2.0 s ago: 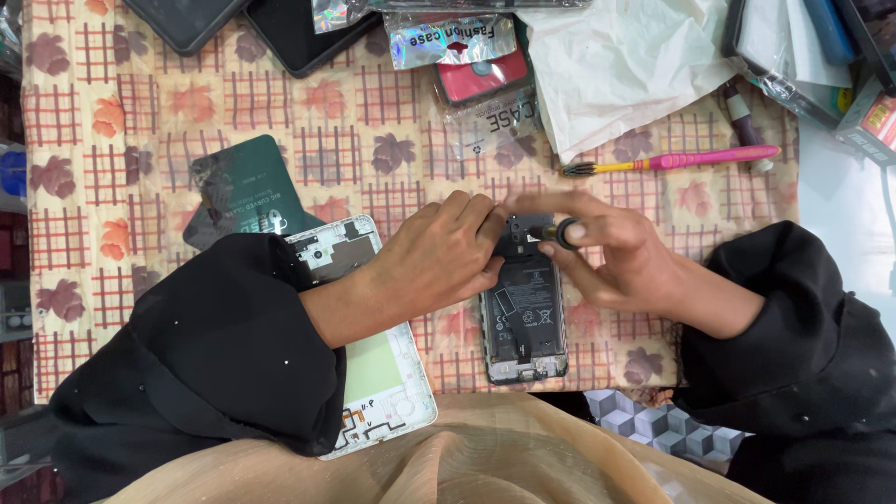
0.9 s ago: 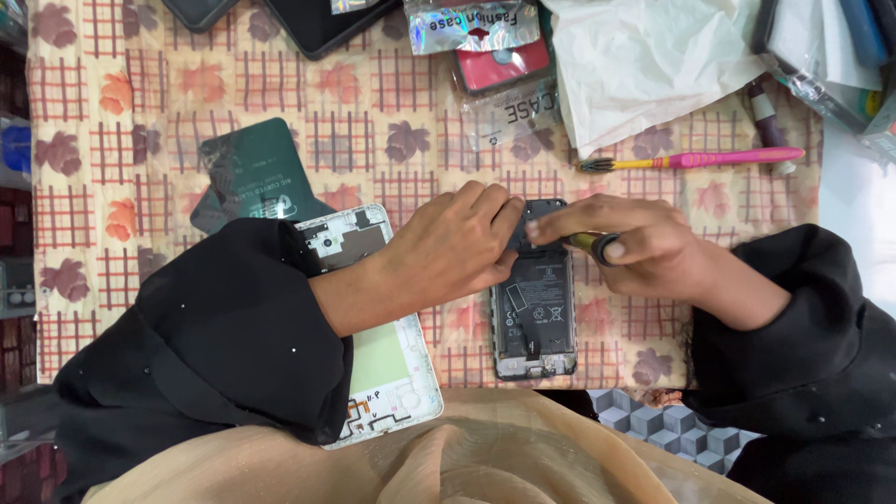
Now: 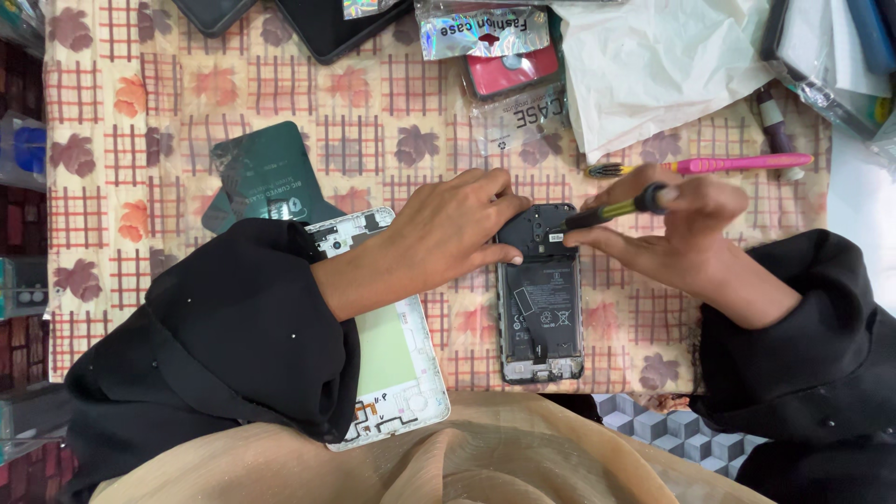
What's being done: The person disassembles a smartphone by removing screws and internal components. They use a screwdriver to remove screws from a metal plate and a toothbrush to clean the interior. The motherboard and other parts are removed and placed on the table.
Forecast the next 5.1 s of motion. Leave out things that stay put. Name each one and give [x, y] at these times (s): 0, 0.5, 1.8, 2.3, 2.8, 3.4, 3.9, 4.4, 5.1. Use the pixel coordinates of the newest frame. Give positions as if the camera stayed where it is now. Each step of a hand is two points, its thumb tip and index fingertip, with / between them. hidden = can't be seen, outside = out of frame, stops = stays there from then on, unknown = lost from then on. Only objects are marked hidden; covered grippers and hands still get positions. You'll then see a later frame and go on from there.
green and black screwdriver: [605, 213] [593, 203] [624, 227] [609, 229] [592, 220] [594, 212] [595, 212] [603, 216] [596, 220]
left hand: [514, 266]/[524, 206] [515, 266]/[520, 207] [517, 261]/[514, 200] [516, 261]/[513, 200] [510, 259]/[507, 200] [509, 257]/[511, 195] [510, 258]/[509, 197] [511, 259]/[515, 195] [512, 253]/[539, 211]
right hand: [576, 235]/[654, 175] [588, 225]/[625, 187] [589, 232]/[664, 221] [586, 238]/[651, 228] [580, 233]/[637, 213] [579, 224]/[653, 189] [571, 259]/[646, 202] [586, 224]/[642, 197] [572, 237]/[635, 212]

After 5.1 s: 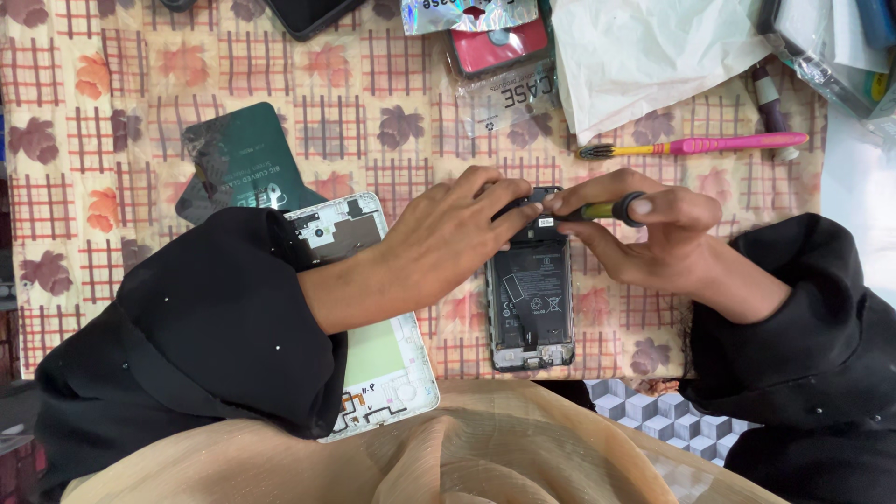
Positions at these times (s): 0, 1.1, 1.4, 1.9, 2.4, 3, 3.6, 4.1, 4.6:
green and black screwdriver: [591, 211] [619, 228] [635, 223] [633, 253] [602, 271] [598, 272] [561, 282] [560, 272] [555, 279]
black motherboard cover plate: [532, 224] [525, 221] [524, 225] [518, 225] [514, 217] stops
left hand: [505, 246]/[532, 203] [519, 257]/[529, 192] [515, 256]/[528, 198] [516, 237]/[521, 209] [515, 229]/[519, 204] [513, 230]/[517, 202] [510, 227]/[513, 200] stops
right hand: [567, 229]/[631, 202] [601, 230]/[661, 217] [607, 220]/[685, 222] [702, 284]/[622, 260] [675, 303]/[595, 283] [672, 312]/[590, 286] [596, 337]/[601, 326] [587, 327]/[602, 325] [592, 344]/[575, 322]

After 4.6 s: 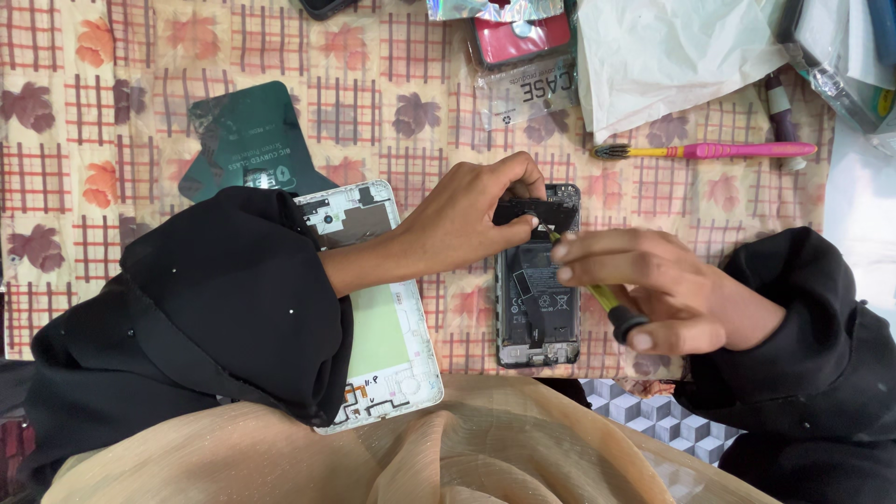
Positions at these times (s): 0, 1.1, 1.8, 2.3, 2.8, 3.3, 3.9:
green and black screwdriver: [585, 277] [584, 274] [567, 303] [558, 301] [551, 301] [550, 301] [622, 258]
black motherboard cover plate: [535, 213] [538, 212] [536, 213] [535, 213] [535, 212] [536, 214] [462, 133]
left hand: [530, 221]/[532, 194] [529, 220]/[531, 193] [533, 223]/[536, 195] [533, 219]/[535, 194] [534, 219]/[536, 191] [533, 222]/[536, 196] [440, 155]/[439, 120]
right hand: [620, 344]/[607, 322] [573, 336]/[638, 340] [575, 371]/[593, 383] [552, 325]/[575, 390] [554, 329]/[562, 389] [552, 364]/[561, 390] [701, 304]/[634, 261]

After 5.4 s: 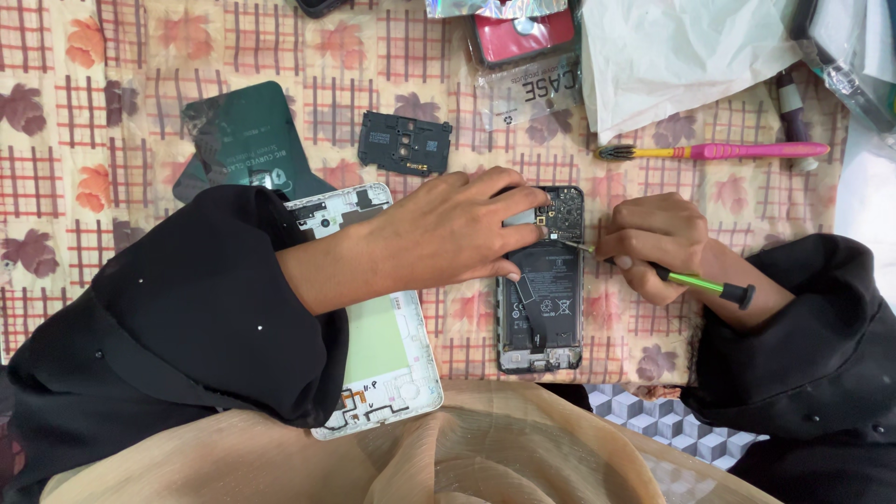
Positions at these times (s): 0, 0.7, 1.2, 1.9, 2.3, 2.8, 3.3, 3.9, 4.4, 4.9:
green and black screwdriver: [658, 272] [641, 276] [598, 273] [593, 278] [621, 259] [620, 251] [612, 251] [638, 261] [644, 221] [650, 238]
phone motherboard: [546, 216] [546, 216] [546, 216] [546, 216] [546, 216] [546, 216] [551, 216] [550, 212] [454, 66] [445, 62]
left hand: [510, 280]/[524, 238] [499, 241]/[529, 232] [501, 240]/[528, 227] [503, 251]/[528, 227] [506, 267]/[536, 213] [529, 239]/[546, 205] [534, 232]/[539, 202] [537, 232]/[532, 219] [446, 68]/[442, 45] [437, 62]/[425, 42]
right hand: [624, 252]/[606, 248] [594, 259]/[597, 257] [557, 275]/[563, 262] [554, 297]/[559, 267] [584, 239]/[582, 230] [575, 234]/[578, 221] [569, 236]/[571, 225] [592, 246]/[602, 234] [630, 201]/[619, 184] [659, 207]/[622, 211]

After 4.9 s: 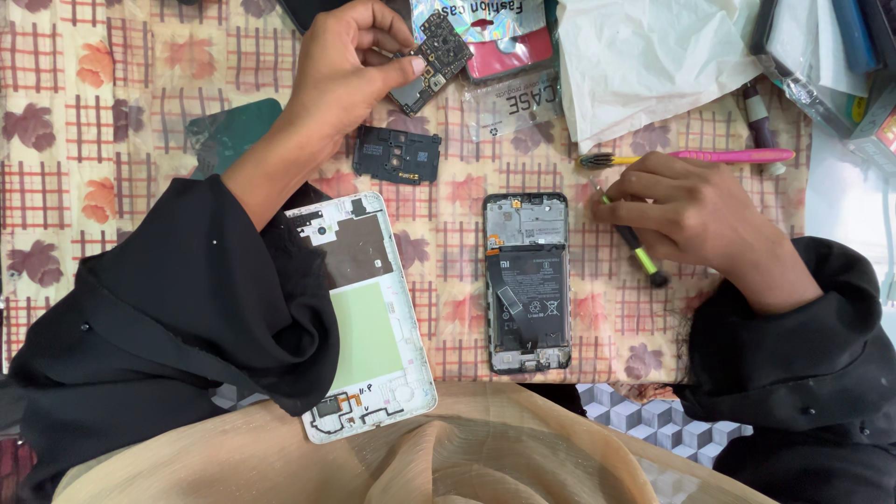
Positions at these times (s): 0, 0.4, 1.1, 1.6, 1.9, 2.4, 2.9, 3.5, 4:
green and black screwdriver: [627, 235] [614, 222] [614, 222] [614, 222] [641, 183] [589, 194] stops
phone motherboard: [427, 63] [429, 61] [436, 73] [437, 86] [426, 93] [416, 92] stops
pink and yellow toothbrush: [689, 158] [689, 158] [674, 126] [623, 206] [640, 169] [620, 204] [586, 238] [590, 211] [567, 208]
left hand: [420, 64]/[409, 44] [425, 84]/[424, 45] [432, 77]/[436, 58] [432, 85]/[430, 62] [421, 88]/[420, 65] [495, 339]/[512, 305] [462, 312]/[525, 301] [493, 329]/[524, 299] [482, 316]/[525, 295]
right hand: [635, 205]/[599, 208] [689, 141]/[666, 157] [674, 132]/[668, 121] [624, 225]/[617, 193] [665, 176]/[671, 151] [627, 226]/[622, 202] [595, 259]/[584, 236] [606, 239]/[610, 211] [583, 237]/[578, 196]

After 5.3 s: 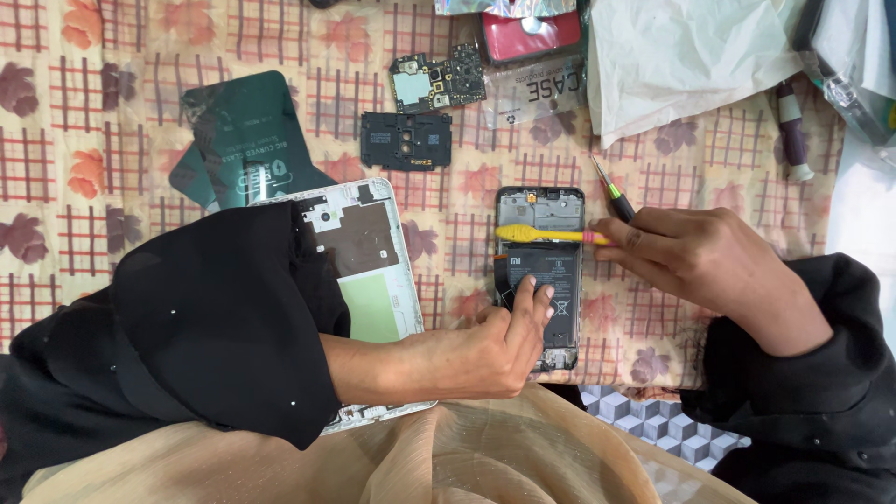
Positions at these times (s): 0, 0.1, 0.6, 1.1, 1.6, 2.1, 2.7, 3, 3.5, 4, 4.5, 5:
pink and yellow toothbrush: [605, 238] [620, 235] [639, 234] [667, 225] [658, 206] [636, 213] [653, 203] [623, 226] [635, 203] [673, 214] [652, 238] [712, 171]
left hand: [478, 306]/[537, 296] [478, 305]/[534, 297] [473, 304]/[536, 295] [475, 303]/[533, 293] [478, 304]/[532, 295] [485, 308]/[532, 299] [476, 303]/[535, 300] [477, 308]/[535, 298] [474, 307]/[533, 294] [474, 298]/[536, 293] [473, 293]/[537, 293] [503, 379]/[503, 317]
right hand: [622, 254]/[609, 224] [618, 257]/[607, 238] [640, 260]/[633, 243] [677, 244]/[666, 227] [662, 228]/[660, 213] [637, 243]/[638, 229] [648, 225]/[646, 202] [628, 238]/[627, 218] [640, 221]/[639, 201] [668, 228]/[658, 210] [661, 265]/[650, 239] [712, 190]/[728, 169]

